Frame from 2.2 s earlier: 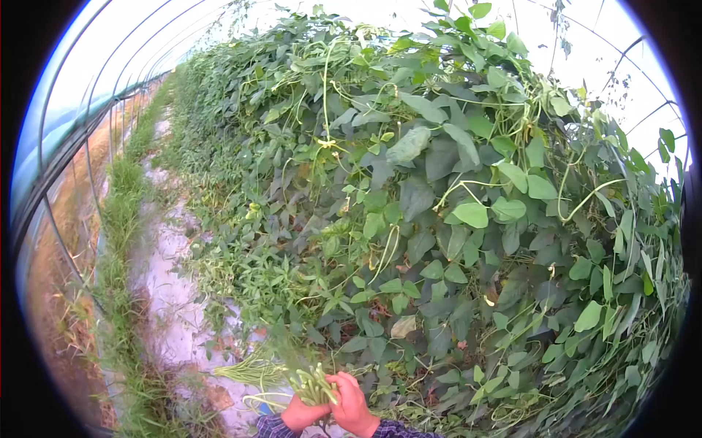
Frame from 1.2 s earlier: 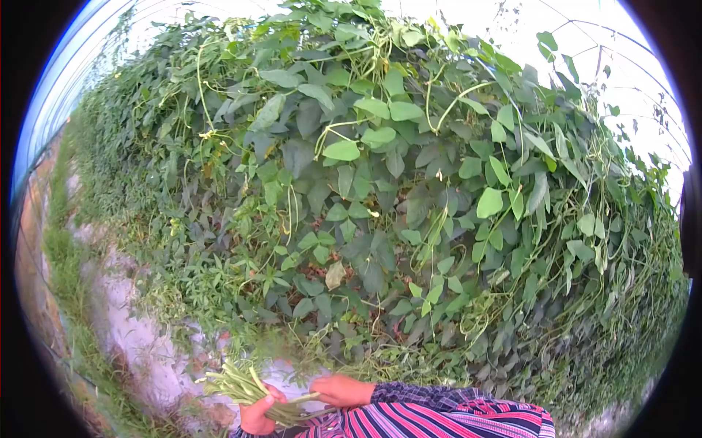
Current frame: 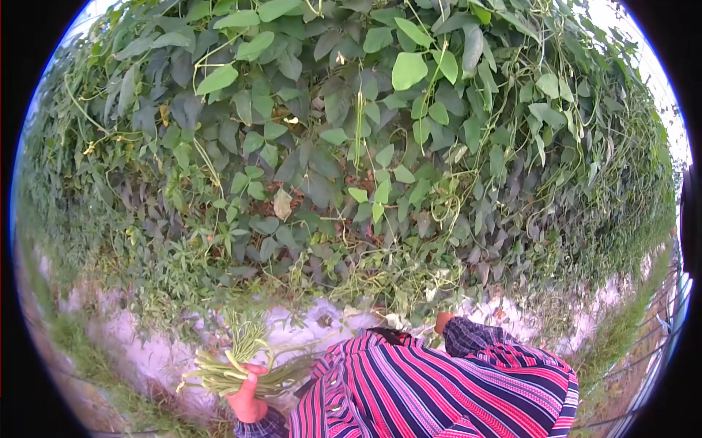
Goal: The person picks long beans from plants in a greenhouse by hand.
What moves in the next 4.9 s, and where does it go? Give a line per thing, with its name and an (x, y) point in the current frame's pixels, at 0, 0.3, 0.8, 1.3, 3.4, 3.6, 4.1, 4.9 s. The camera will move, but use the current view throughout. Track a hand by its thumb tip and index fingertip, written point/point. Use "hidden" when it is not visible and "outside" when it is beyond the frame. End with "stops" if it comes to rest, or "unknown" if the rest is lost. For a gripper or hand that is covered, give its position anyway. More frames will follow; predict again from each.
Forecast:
bunch of long green beans: (233, 377) (272, 351) (307, 343) (360, 320) (397, 367) (425, 345) (442, 318) (439, 336)
left hand: (254, 377)/(240, 365) (303, 356)/(296, 346) (335, 357)/(331, 342) (377, 341)/(378, 331) (420, 374)/(418, 368) (446, 352)/(443, 345) (458, 295)/(450, 283) (461, 335)/(453, 330)
right hand: (437, 328)/(439, 327) (335, 333)/(328, 321) (334, 348)/(335, 341) (488, 222)/(484, 216) (541, 162)/(537, 154) (534, 152)/(531, 145) (536, 113)/(539, 107) (546, 112)/(542, 106)

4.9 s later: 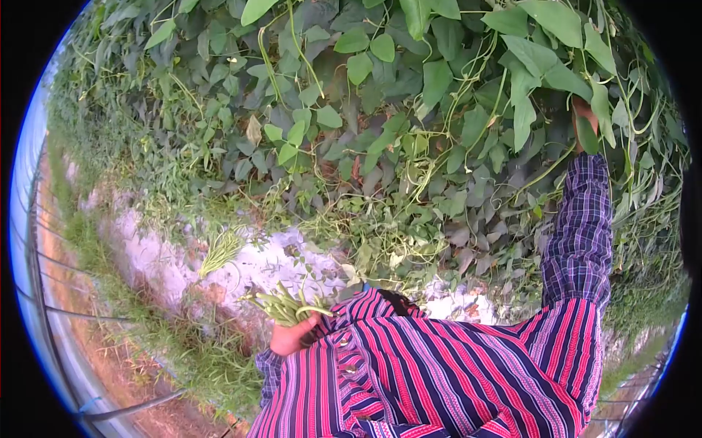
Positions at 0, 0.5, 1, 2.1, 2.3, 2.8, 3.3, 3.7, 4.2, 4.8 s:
bunch of long green beans: (287, 308) (258, 300) (278, 302) (276, 320) (269, 330) (272, 317) (277, 315) (275, 330) (278, 335) (286, 329)
long green bean: hidden hidden hidden (364, 256) (342, 252) (333, 249) (337, 249) (331, 273) (342, 280) (362, 297)
left hand: (314, 321)/(311, 311) (281, 313)/(285, 304) (297, 314)/(299, 308) (291, 330)/(290, 324) (284, 339)/(284, 331) (286, 325)/(285, 316) (291, 324)/(293, 317) (289, 342)/(289, 337) (291, 347)/(290, 340) (299, 343)/(300, 336)
right hand: (579, 93)/(577, 85) (306, 271)/(305, 253) (336, 245)/(333, 237) (325, 315)/(331, 319) (312, 299)/(314, 307) (290, 317)/(286, 316) (294, 312)/(289, 310) (381, 200)/(373, 198) (408, 201)/(401, 197) (428, 224)/(424, 219)

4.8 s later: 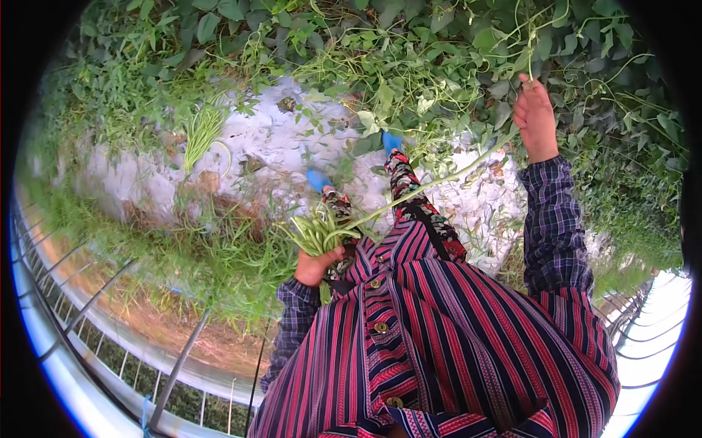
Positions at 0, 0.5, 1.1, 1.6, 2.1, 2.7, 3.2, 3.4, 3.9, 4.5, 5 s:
bunch of long green beans: (317, 235) (378, 194) (437, 264) (436, 321) (499, 242) (446, 242) (448, 242) (449, 240) (452, 239) (447, 238) (437, 215)
long green bean: hidden hidden hidden hidden hidden hidden hidden hidden (479, 196) (464, 197) hidden
left hand: (339, 253)/(338, 241) (412, 207)/(405, 193) (461, 273)/(459, 247) (462, 326)/(462, 298) (511, 254)/(508, 246) (449, 250)/(448, 246) (445, 249)/(445, 246) (448, 245)/(447, 244) (451, 244)/(451, 239) (446, 246)/(447, 241) (441, 221)/(442, 214)
right hand: (529, 86)/(520, 77) (436, 184)/(422, 150) (467, 274)/(460, 252) (457, 334)/(444, 316) (506, 199)/(499, 196) (466, 128)/(464, 124) (478, 158)/(477, 152) (481, 172)/(481, 167) (483, 169)/(480, 169) (458, 175)/(457, 173) (448, 213)/(445, 212)

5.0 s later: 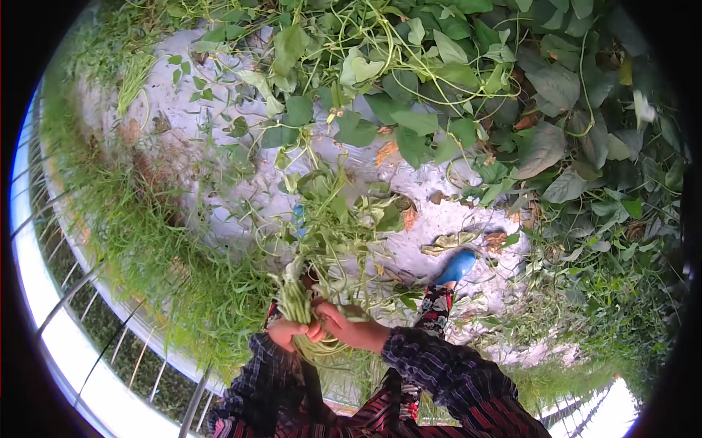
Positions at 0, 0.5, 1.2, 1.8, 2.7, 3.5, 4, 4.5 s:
bunch of long green beans: (302, 312) (354, 280) (344, 309) (307, 283) (329, 237) (338, 244) stops
pair of long green beans: hidden hidden hidden hidden (349, 191) (370, 168) (407, 153) (417, 99)
left hand: (303, 329)/(322, 311) (353, 308)/(367, 291) (335, 333)/(349, 321) (307, 304)/(315, 297) (335, 265)/(350, 244) (346, 272)/(348, 257) stops
right hand: (327, 321)/(322, 315) (367, 305)/(363, 297) (363, 118)/(370, 112) (357, 105)/(357, 95) (362, 243)/(360, 231) (360, 90)/(364, 86) (428, 87)/(429, 78) (454, 16)/(454, 20)

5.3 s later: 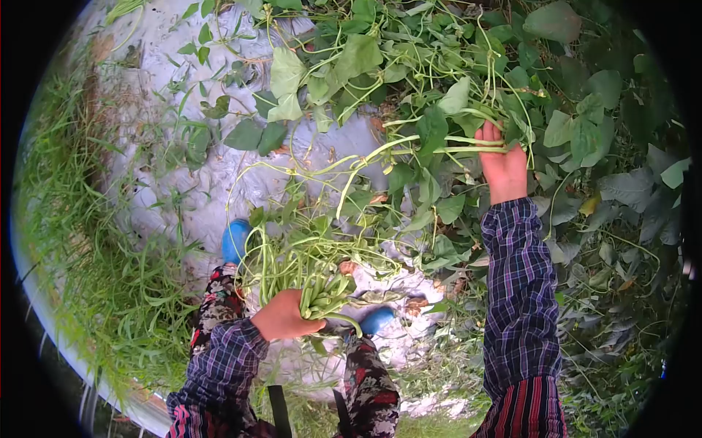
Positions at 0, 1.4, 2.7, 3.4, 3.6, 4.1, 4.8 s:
bunch of long green beans: (318, 293) (325, 306) (355, 328) (353, 326) (353, 325) (349, 313) (370, 325)
pair of long green beans: (439, 150) (407, 271) (496, 294) (493, 353) (481, 349) (377, 325) hidden
left hand: (323, 326)/(322, 312) (332, 334)/(335, 316) (357, 350)/(359, 338) (354, 352)/(363, 336) (353, 351)/(363, 334) (358, 341)/(362, 322) (376, 354)/(380, 338)
right hand: (509, 132)/(502, 125) (374, 319)/(373, 309) (536, 296)/(532, 293) (536, 352)/(535, 346) (504, 345)/(505, 338) (362, 348)/(366, 339) (387, 332)/(385, 330)

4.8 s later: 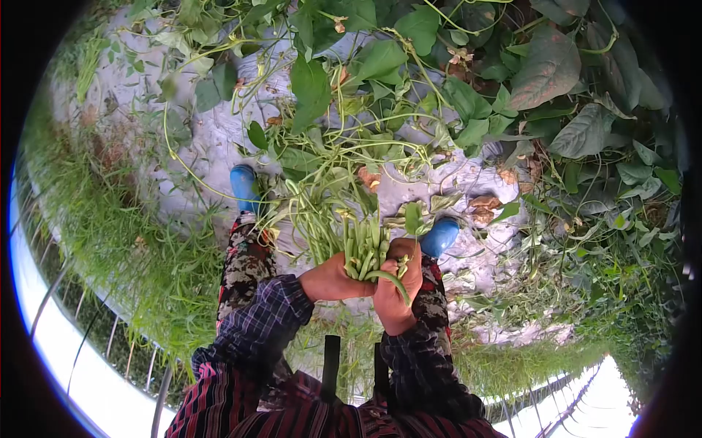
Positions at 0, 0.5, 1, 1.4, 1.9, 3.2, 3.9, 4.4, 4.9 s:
bunch of long green beans: (361, 250) (350, 272) (325, 272) (316, 270) (340, 246) (372, 264) (336, 297) (280, 412) hidden
long green bean: hidden hidden hidden hidden (427, 227) (426, 221) (425, 266) hidden hidden
left hand: (378, 294)/(388, 267) (341, 310)/(359, 287) (318, 316)/(331, 304) (311, 316)/(326, 301) (351, 293)/(357, 276) (370, 306)/(379, 283) (339, 343)/(361, 302) outside/(325, 414) unknown
right hand: (385, 258)/(388, 255) (505, 225)/(495, 218) (423, 136)/(419, 126) (417, 129)/(424, 121) (409, 274)/(409, 260) (462, 172)/(451, 165) (461, 190)/(459, 185) outside/(370, 428) unknown

